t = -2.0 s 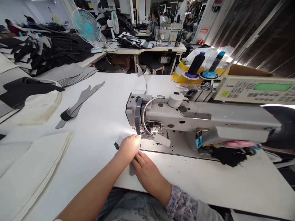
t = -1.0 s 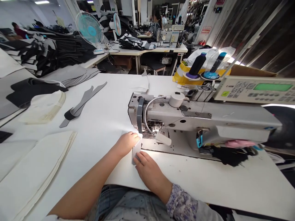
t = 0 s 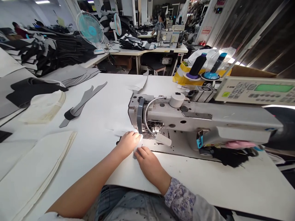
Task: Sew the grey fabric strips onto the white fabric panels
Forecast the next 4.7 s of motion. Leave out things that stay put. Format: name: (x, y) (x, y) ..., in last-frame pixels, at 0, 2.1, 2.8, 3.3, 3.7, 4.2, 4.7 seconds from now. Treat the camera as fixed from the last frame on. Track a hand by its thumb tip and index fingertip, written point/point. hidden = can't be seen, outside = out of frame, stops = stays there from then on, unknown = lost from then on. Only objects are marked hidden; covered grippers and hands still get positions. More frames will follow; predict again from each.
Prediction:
white fabric panel: (123, 118) (126, 99) (126, 99) (126, 99) (126, 99) hidden hidden
grey fabric strip: (80, 106) (85, 112) (132, 174) (133, 173) (132, 170) (131, 169) (131, 165)
left hand: (133, 140)/(138, 140) (103, 124)/(103, 127) (135, 153)/(137, 144) (138, 150)/(139, 141) (138, 144)/(139, 136) (18, 166)/(20, 160) outside
right hand: (139, 158)/(135, 156) (139, 150)/(134, 145) (136, 177)/(133, 169) (138, 172)/(134, 166) (138, 165)/(133, 159) (135, 195)/(125, 192) (134, 197)/(132, 197)

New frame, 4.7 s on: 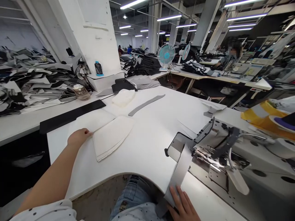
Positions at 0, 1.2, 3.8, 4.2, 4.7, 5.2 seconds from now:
grey fabric strip: (179, 174) (179, 190) (175, 195) (176, 192) (179, 190) (182, 186)
white fabric panel: (85, 126) (165, 149) (166, 171) (166, 168) (170, 150) (172, 147)
left hand: (91, 131)/(89, 134) (169, 177)/(177, 176) unknown
right hand: (170, 206)/(168, 204) (185, 177)/(180, 165) (180, 179)/(179, 175) (182, 175)/(180, 171) (186, 173)/(183, 170) (179, 193)/(178, 182)

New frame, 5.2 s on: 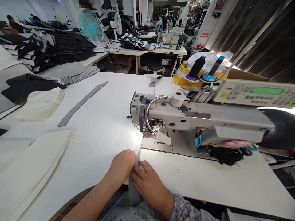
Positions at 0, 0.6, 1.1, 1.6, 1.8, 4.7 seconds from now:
grey fabric strip: (135, 172) (135, 176) (135, 157) (137, 150) (138, 146) hidden
white fabric panel: (119, 141) (120, 133) (121, 128) (124, 121) (124, 119) (126, 101)
left hand: (129, 157)/(131, 162) (131, 149)/(135, 149) (128, 146)/(133, 146) (132, 143)/(134, 145) (132, 144)/(136, 144) (98, 127)/(93, 126)
right hand: (132, 182)/(129, 173) (136, 170)/(131, 162) (134, 172)/(131, 165) (133, 167)/(131, 158) (136, 162)/(132, 153) (138, 154)/(134, 148)

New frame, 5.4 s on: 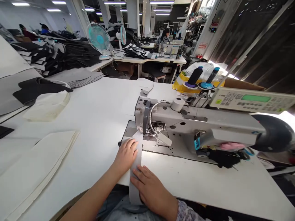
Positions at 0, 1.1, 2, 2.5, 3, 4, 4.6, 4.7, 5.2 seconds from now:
grey fabric strip: (136, 165) (136, 167) (124, 165) (123, 167) (119, 173) (135, 185) (136, 179) stops
white fabric panel: hidden hidden hidden outside (1, 186) (119, 176) (119, 172) stops
left hand: (136, 148)/(138, 142) (137, 140)/(140, 136) unknown
right hand: (137, 190)/(130, 179) (140, 168)/(133, 157) (136, 184)/(123, 178) (134, 197)/(126, 195) (131, 204)/(123, 203) (134, 171)/(130, 168) (135, 165)/(131, 160) stops

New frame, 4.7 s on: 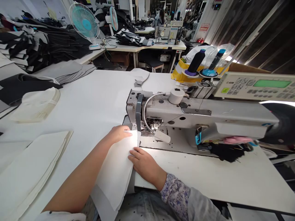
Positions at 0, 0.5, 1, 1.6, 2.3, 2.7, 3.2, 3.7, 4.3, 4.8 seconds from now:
grey fabric strip: (131, 183) (130, 182) (130, 180) (132, 176) (134, 173) (136, 172) (133, 162) (135, 151) (136, 145) (137, 140)
white fabric panel: (115, 172) (116, 171) (115, 166) (110, 145) (114, 137) (117, 127) (119, 121) (119, 113) (120, 111) (120, 108)
left hand: (131, 134)/(127, 134) (132, 134)/(131, 131) (135, 130)/(131, 128) (128, 161)/(128, 165) (129, 148)/(133, 151) (131, 141)/(135, 142) (129, 141)/(132, 142) (132, 139)/(135, 140) (130, 139)/(137, 137) (133, 136)/(137, 137)
right hand: (133, 163)/(129, 158) (133, 161)/(130, 158) (133, 158)/(131, 155) (136, 154)/(132, 150) (135, 176)/(133, 169) (134, 167)/(132, 158) (132, 163)/(131, 156) (134, 160)/(132, 153) (138, 159)/(134, 156) (138, 151)/(134, 148)

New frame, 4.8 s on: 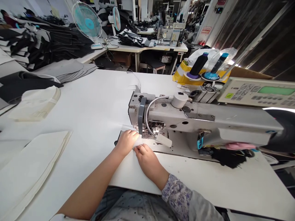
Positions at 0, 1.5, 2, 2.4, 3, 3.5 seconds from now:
white fabric panel: (122, 110) (141, 69) stops
black sewing machine handwheel: (286, 130) (277, 112) (271, 111) outside (291, 134) (291, 134)
right hand: (138, 154)/(134, 150) outside (294, 113)/(294, 97) (278, 138)/outside (197, 166)/(194, 155) (188, 175)/(185, 165)

